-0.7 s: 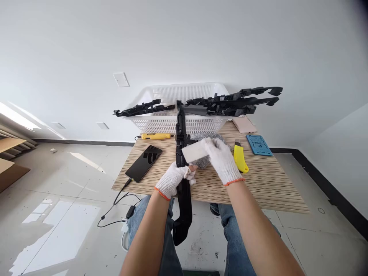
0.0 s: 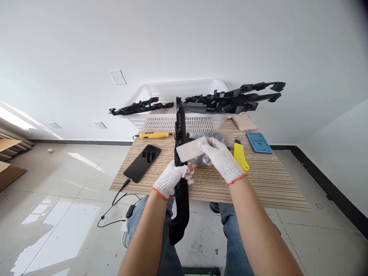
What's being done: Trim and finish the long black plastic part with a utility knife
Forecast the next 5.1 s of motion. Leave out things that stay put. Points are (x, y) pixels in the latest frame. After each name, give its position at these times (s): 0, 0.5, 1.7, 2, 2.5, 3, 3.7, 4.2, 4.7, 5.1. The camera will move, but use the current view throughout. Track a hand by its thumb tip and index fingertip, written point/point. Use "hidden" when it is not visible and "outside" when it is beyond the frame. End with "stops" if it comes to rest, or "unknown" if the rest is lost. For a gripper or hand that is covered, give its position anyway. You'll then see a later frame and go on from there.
long black plastic part: (181, 165) (180, 166) (180, 167) (181, 164) (180, 163) (183, 163) (186, 157) (185, 150) (184, 150) (180, 147)
white and gray sanding block: (191, 150) (178, 154) (178, 155) (194, 146) (190, 145) (189, 144) (191, 133) (196, 131) (201, 129) (198, 141)
left hand: (202, 168)/(188, 168) (203, 168)/(188, 168) (202, 167)/(190, 167) (203, 169)/(186, 170) (202, 167)/(187, 168) (199, 165)/(189, 167) (201, 183)/(194, 165) (194, 159)/(190, 164) (198, 165)/(190, 165) (195, 162)/(187, 164)
right hand: (195, 144)/(199, 148) (186, 148)/(192, 152) (185, 148)/(195, 154) (204, 141)/(205, 143) (193, 143)/(198, 141) (195, 139)/(197, 138) (201, 129)/(200, 127) (212, 135)/(205, 126) (207, 138)/(208, 126) (207, 138)/(207, 135)

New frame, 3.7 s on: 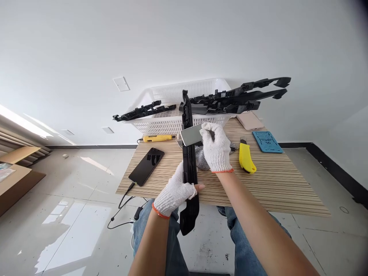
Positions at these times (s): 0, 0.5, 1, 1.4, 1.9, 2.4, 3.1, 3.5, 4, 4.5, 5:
long black plastic part: (189, 159) (188, 153) (186, 153) (182, 150) (181, 151) (181, 150) (181, 150) (180, 150) (182, 151) stops
white and gray sanding block: (193, 135) (198, 134) (203, 131) (200, 143) (195, 139) (193, 137) (198, 137) (199, 141) (202, 135) (199, 153) (208, 136)
left hand: (205, 186)/(198, 168) (197, 162)/(193, 167) (201, 168)/(193, 168) (198, 165)/(190, 166) (196, 166)/(187, 168) (196, 166)/(186, 167) (195, 167)/(186, 168) (195, 166)/(186, 167) (196, 167)/(187, 168) (194, 173)/(188, 168) (195, 173)/(189, 170)
right hand: (203, 130)/(202, 129) (215, 137)/(207, 128) (209, 141)/(209, 127) (208, 140)/(209, 137) (196, 142)/(199, 131) (193, 142)/(195, 128) (197, 137)/(202, 135) (203, 137)/(206, 138) (205, 137)/(204, 136) (197, 148)/(197, 130) (200, 138)/(212, 121)

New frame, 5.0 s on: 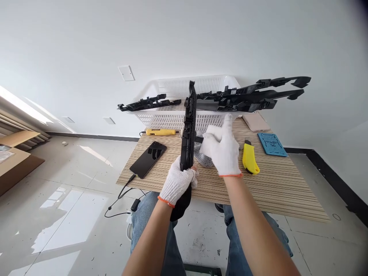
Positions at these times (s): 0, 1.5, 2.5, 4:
white and gray sanding block: (213, 133) (197, 145) (188, 169) (194, 143)
right hand: (204, 134)/(218, 118) (200, 144)/(207, 128) (179, 192)/(175, 169) (196, 144)/(196, 138)

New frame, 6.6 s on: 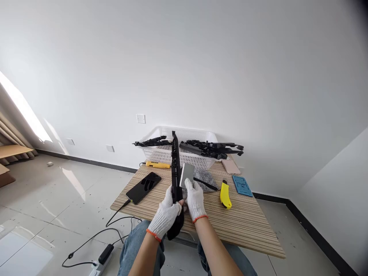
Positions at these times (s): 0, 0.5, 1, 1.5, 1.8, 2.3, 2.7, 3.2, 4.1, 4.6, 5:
long black plastic part: (176, 180) (176, 177) (179, 173) (179, 172) (181, 169) (185, 167) (183, 165) (184, 166) (184, 161) stops
white and gray sanding block: (187, 176) (182, 180) (194, 168) (181, 175) (183, 173) (191, 170) (192, 185) (188, 183) (183, 181) stops
left hand: (182, 200)/(176, 186) (181, 197)/(173, 183) (182, 195)/(177, 183) (181, 198)/(173, 182) (181, 223)/(172, 184) (176, 217)/(176, 185) (178, 199)/(171, 187) (181, 207)/(179, 201) (176, 211)/(178, 203) stops
right hand: (186, 178)/(183, 183) (187, 180)/(187, 184) (190, 174)/(188, 179) (182, 180)/(181, 183) (184, 177)/(184, 181) (192, 177)/(192, 173) (198, 178)/(200, 181) (190, 179)/(191, 180) (177, 190)/(178, 186) (181, 182)/(179, 188) (182, 183)/(185, 190)

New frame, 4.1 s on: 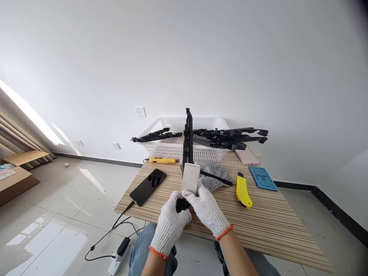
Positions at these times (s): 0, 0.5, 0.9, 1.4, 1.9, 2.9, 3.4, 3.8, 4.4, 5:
long black plastic part: (188, 157) (187, 157) (187, 158) (188, 160) (179, 159) (182, 162) (188, 161) (188, 163) (193, 166) (193, 165)
white and gray sanding block: (190, 179) (191, 177) (191, 179) (194, 185) (190, 183) (203, 177) (200, 181) (194, 188) (196, 181) (201, 182)
left hand: (185, 213)/(187, 204) (186, 211)/(188, 204) (186, 213)/(187, 207) (186, 212)/(187, 204) (183, 214)/(183, 205) (186, 211)/(184, 206) (188, 209)/(187, 205) (185, 211)/(184, 209) (185, 221)/(186, 213) (186, 222)/(184, 216)
right hand: (184, 190)/(185, 184) (188, 181)/(186, 187) (189, 181)/(193, 189) (194, 179)/(198, 191) (185, 181)/(195, 179) (193, 175)/(198, 184) (200, 171)/(201, 188) (189, 176)/(186, 178) (191, 176)/(196, 186) (197, 176)/(202, 187)

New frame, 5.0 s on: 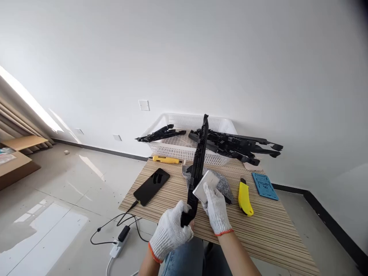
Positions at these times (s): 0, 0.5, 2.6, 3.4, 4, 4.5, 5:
long black plastic part: (198, 168) (197, 168) hidden (196, 161) (198, 162) (197, 157) (190, 154)
white and gray sanding block: (205, 186) (207, 188) (204, 202) (201, 196) (203, 191) (204, 179) (196, 184)
right hand: (202, 181)/(206, 191) (203, 183)/(202, 192) (203, 193)/(204, 207) (200, 186)/(201, 196) (200, 185)/(198, 191) (201, 176)/(198, 187) (195, 175)/(189, 181)

